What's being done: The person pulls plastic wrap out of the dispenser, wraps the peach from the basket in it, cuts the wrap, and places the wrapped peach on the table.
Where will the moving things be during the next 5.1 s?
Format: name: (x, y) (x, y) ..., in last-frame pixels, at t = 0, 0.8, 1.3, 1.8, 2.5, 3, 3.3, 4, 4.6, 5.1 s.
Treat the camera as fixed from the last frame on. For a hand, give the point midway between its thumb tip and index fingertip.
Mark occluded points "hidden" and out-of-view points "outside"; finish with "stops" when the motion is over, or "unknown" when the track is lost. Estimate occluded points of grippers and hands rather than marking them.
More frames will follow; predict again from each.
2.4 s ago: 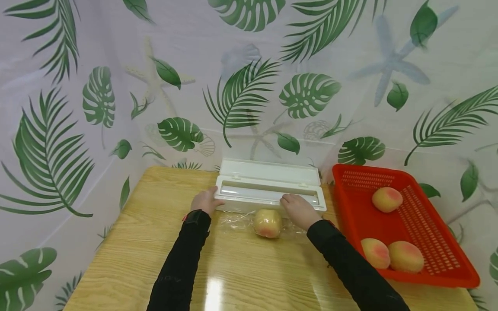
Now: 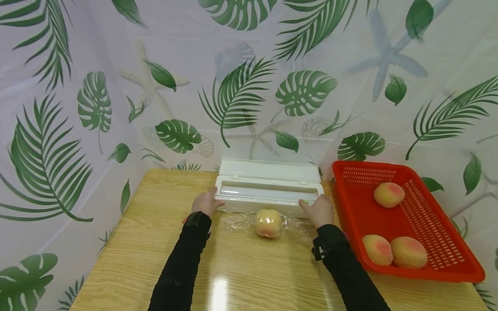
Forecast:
left hand: (231, 192) (231, 192) (231, 192) (231, 192) (230, 192) (228, 192) (244, 196) (261, 201) (264, 206) (266, 212)
right hand: (312, 197) (318, 196) (319, 196) (320, 196) (320, 195) (297, 195) (286, 200) (284, 201) (284, 206) (284, 210)

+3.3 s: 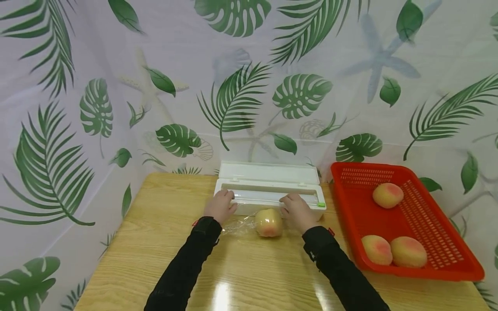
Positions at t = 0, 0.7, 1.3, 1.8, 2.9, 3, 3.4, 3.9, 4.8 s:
yellow-pink peach: (268, 223) (268, 223) (268, 223) (268, 223) (270, 234) (270, 235) (271, 236) (270, 237) (280, 215)
clear plastic wrap sheet: (263, 224) (267, 220) (267, 221) (267, 223) (271, 232) (270, 233) (271, 234) (269, 237) (272, 214)
left hand: (244, 198) (261, 203) (263, 208) (265, 214) (274, 221) (273, 223) (273, 226) (273, 228) (245, 219)
right hand: (285, 201) (283, 203) (283, 207) (283, 211) (278, 214) (278, 217) (278, 225) (278, 226) (285, 211)

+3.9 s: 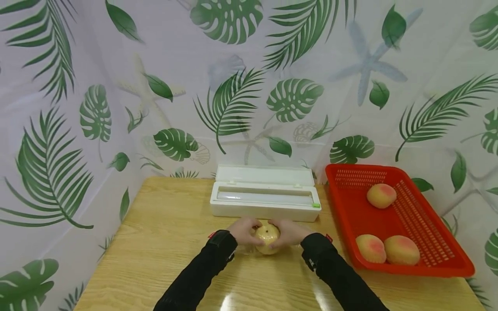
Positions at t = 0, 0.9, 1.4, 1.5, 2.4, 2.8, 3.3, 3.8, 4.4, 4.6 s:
yellow-pink peach: (267, 238) (276, 216) (264, 207) (262, 208) (255, 205) (249, 201) (247, 199) (246, 201) (250, 201) (256, 204)
clear plastic wrap sheet: (265, 238) (268, 215) (258, 206) (258, 206) (251, 202) (249, 200) (249, 201) (248, 202) (249, 200) (253, 201)
left hand: (270, 229) (242, 221) (260, 210) (260, 206) (255, 199) (250, 194) (248, 192) (252, 196) (255, 196) (261, 198)
right hand: (274, 227) (281, 211) (272, 204) (269, 205) (275, 205) (283, 214) (289, 214) (290, 212) (284, 221) (282, 223)

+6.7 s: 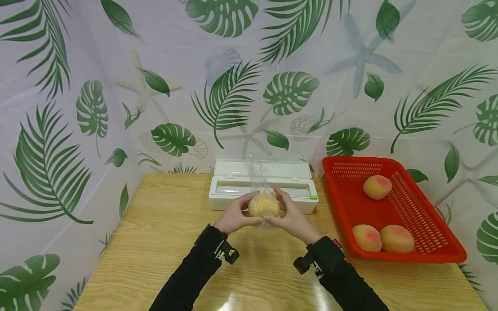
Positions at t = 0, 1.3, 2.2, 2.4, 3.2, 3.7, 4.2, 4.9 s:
yellow-pink peach: (264, 206) (273, 199) (268, 197) (268, 197) (268, 201) (265, 201) (268, 202) (268, 204)
clear plastic wrap sheet: (262, 199) (275, 191) (273, 190) (273, 189) (273, 193) (271, 194) (275, 196) (279, 199)
left hand: (268, 201) (269, 198) (267, 193) (268, 194) (266, 193) (254, 187) (258, 193) (269, 196)
right hand: (275, 199) (282, 194) (278, 192) (278, 192) (276, 196) (285, 203) (285, 203) (286, 196)

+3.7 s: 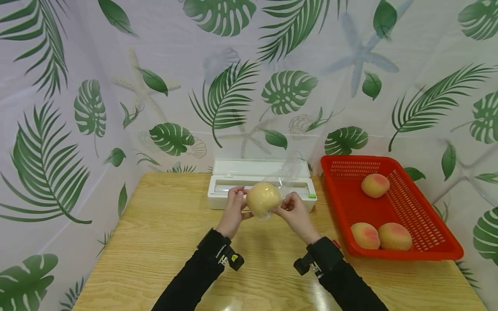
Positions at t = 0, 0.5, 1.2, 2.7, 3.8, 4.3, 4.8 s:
yellow-pink peach: (264, 200) (267, 201) (266, 203) (244, 209) (252, 212) (255, 213) (256, 214)
clear plastic wrap sheet: (270, 193) (273, 195) (278, 198) (257, 206) (258, 210) (259, 213) (259, 214)
left hand: (252, 186) (257, 192) (268, 195) (250, 202) (257, 204) (259, 206) (259, 208)
right hand: (283, 202) (284, 201) (284, 195) (294, 195) (286, 196) (278, 201) (277, 204)

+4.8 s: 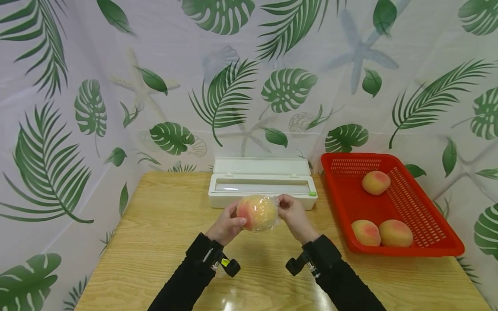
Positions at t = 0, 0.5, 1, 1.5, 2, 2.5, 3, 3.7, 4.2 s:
yellow-pink peach: (257, 213) (257, 208) (260, 207) (260, 211) (261, 207) (260, 218) (260, 224) (262, 220) (262, 205)
clear plastic wrap sheet: (259, 213) (260, 208) (260, 207) (260, 211) (261, 207) (260, 218) (260, 224) (262, 220) (262, 205)
left hand: (260, 206) (262, 200) (265, 201) (264, 204) (263, 196) (261, 193) (264, 199) (264, 197) (259, 188)
right hand: (277, 202) (279, 195) (273, 196) (273, 200) (275, 194) (272, 205) (273, 211) (276, 205) (281, 192)

